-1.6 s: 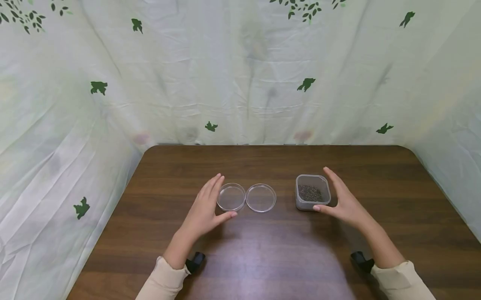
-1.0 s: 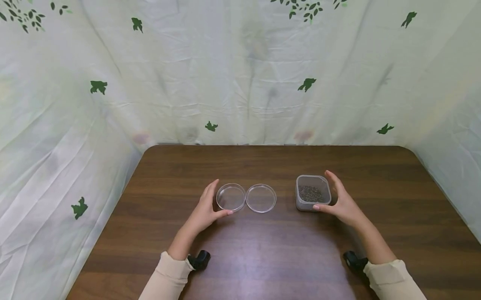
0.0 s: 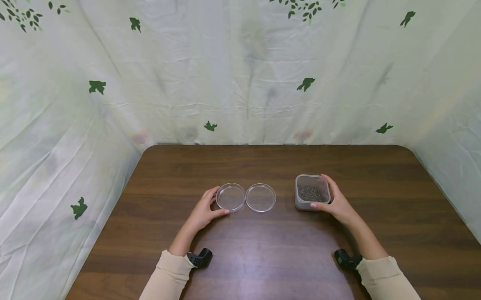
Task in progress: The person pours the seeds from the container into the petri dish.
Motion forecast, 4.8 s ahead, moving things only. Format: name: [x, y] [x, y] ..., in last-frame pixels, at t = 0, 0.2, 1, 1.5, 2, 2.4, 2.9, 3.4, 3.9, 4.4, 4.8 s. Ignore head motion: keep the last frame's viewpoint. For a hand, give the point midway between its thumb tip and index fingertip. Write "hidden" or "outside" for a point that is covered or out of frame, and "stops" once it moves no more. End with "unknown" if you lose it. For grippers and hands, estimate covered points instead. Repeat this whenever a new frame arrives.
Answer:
clear square plastic seed container: [312, 193] [312, 193] [313, 186] [305, 180] [287, 176] [274, 175] [264, 175] [257, 176] [252, 178] [248, 179] [246, 179]
right hand: [310, 188] [310, 188] [311, 183] [303, 177] [285, 174] [271, 172] [259, 173] [252, 175] [247, 177] [243, 179] [240, 179]

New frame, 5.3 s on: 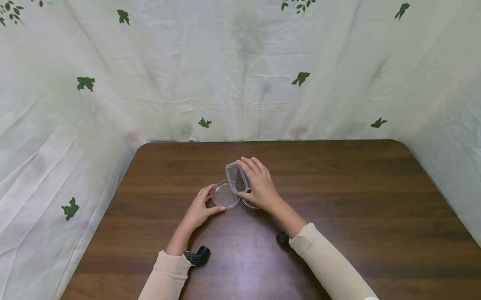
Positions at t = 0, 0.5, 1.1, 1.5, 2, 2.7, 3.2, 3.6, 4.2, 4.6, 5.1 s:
clear square plastic seed container: [239, 178] [237, 178] [237, 177] [236, 177] [237, 177] [238, 176] [239, 177] [240, 176] [242, 175] [247, 173] [254, 172]

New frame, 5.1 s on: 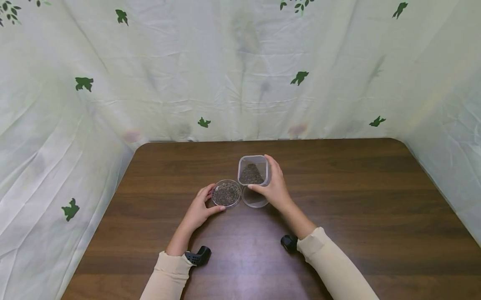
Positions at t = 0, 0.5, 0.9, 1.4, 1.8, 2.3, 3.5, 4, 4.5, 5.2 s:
clear square plastic seed container: [253, 171] [263, 169] [269, 168] [280, 168] [292, 168] [301, 171] [304, 173] stops
right hand: [250, 170] [260, 168] [267, 167] [278, 166] [290, 167] [299, 170] [308, 169] [309, 166] [299, 168] [271, 182]

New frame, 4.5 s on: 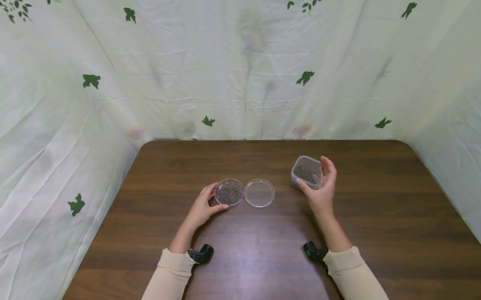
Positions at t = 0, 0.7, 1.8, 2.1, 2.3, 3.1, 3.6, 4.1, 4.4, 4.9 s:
clear round petri dish lid: [259, 193] [259, 193] [259, 193] [259, 193] [260, 193] [260, 192] [259, 190] [255, 189] [252, 187] [250, 187]
right hand: [303, 169] [275, 182] [263, 191] [261, 193] [260, 193] [259, 191] [257, 189] [252, 186] [248, 184] [242, 183]

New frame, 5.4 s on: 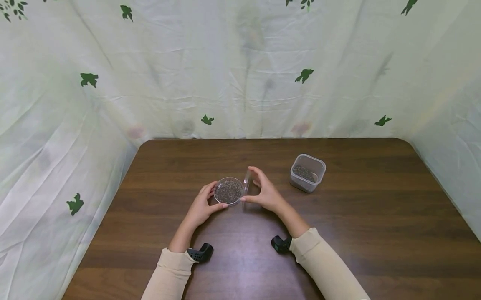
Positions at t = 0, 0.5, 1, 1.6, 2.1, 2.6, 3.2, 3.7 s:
clear round petri dish lid: [247, 186] [244, 186] [243, 187] [239, 186] [237, 187] [232, 188] [230, 190] [228, 190]
right hand: [238, 182] [236, 184] [234, 184] [233, 186] [232, 188] [229, 189] stops

